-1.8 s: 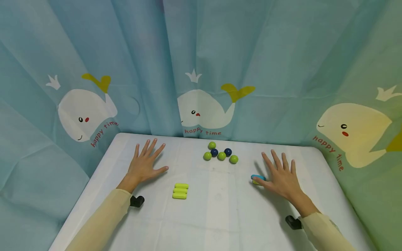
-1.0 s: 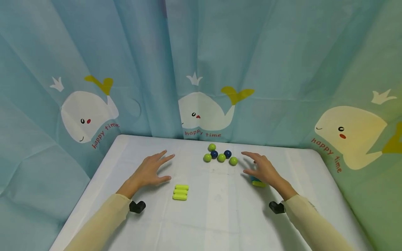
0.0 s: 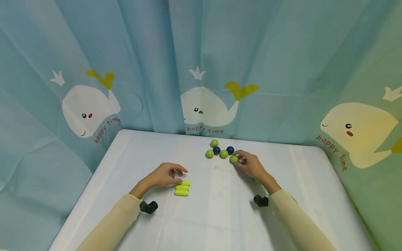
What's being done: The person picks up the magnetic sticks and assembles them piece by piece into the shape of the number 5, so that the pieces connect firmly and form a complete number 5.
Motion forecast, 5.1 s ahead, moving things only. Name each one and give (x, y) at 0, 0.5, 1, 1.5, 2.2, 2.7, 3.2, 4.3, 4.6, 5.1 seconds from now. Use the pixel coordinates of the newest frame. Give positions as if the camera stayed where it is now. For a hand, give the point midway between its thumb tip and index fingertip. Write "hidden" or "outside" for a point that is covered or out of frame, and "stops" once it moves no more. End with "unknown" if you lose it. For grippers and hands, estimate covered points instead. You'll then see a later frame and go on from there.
green magnetic ball: (234, 160) (233, 162) (233, 166) (233, 170) (228, 174) stops
lime green magnetic stick: (184, 183) (184, 183) (184, 182) (190, 175) (208, 172) (213, 173) (215, 173) stops
left hand: (192, 178) (193, 181) (194, 183) (200, 177) (218, 172) (223, 174) (225, 174) (220, 154) stops
right hand: (242, 160) (242, 162) (240, 166) (240, 170) (234, 174) stops

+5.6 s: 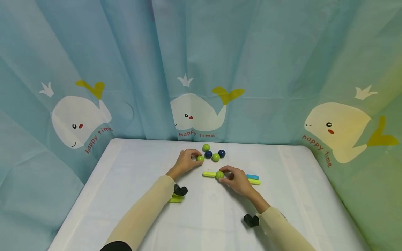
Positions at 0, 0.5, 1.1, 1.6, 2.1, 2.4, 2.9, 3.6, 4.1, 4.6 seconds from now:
green magnetic ball: (200, 159) (196, 167) (197, 172) stops
left hand: (210, 159) (206, 167) (207, 172) (210, 172) (210, 171) (209, 170) (196, 174) (186, 190) (186, 189) (187, 186)

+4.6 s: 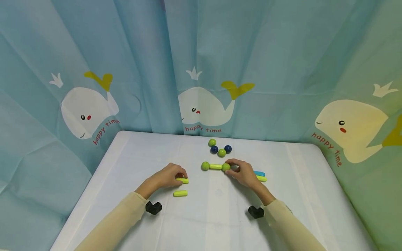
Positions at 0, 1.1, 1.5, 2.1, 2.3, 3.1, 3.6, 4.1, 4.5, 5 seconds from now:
lime green magnetic stick: (182, 181) (184, 176) (191, 171) (198, 173) (199, 174) (204, 175) stops
left hand: (193, 181) (196, 176) (201, 170) (207, 171) (207, 171) (212, 172) stops

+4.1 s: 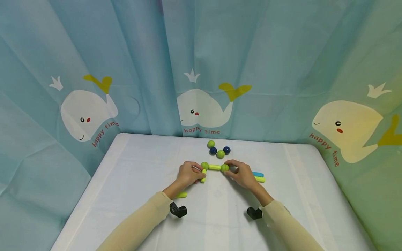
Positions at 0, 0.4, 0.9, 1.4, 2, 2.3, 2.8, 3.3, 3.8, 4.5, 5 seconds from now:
green magnetic ball: (211, 144) (211, 144) (211, 144) (211, 144) (211, 144) (211, 144) (211, 145) (211, 144) (210, 144) (204, 149) (202, 165)
left hand: (212, 173) (212, 174) (212, 174) (209, 161) (215, 146) (217, 143) (220, 142) (220, 143) (220, 144) (212, 149) (209, 165)

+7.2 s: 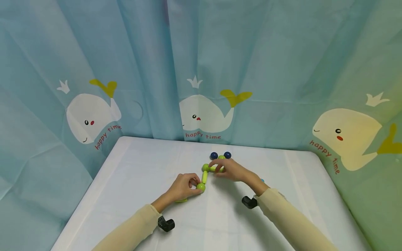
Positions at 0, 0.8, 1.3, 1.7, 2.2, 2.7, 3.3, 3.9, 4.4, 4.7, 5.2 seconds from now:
right hand: (220, 171) (212, 178) (212, 176) (212, 176) (213, 177) (213, 177) (223, 172) (252, 168) (261, 175) (261, 178) (260, 180)

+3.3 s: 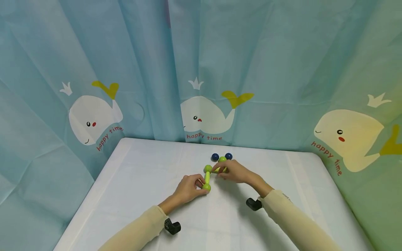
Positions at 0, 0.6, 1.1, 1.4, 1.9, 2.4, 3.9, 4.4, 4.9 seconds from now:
light blue magnetic stick: (258, 181) (258, 181) (258, 181) (258, 181) (257, 180) (258, 180) (250, 175) (244, 176) (232, 178)
right hand: (224, 173) (254, 169) (262, 177) (263, 179) (261, 181) (262, 181) (258, 172) (250, 174) (238, 178)

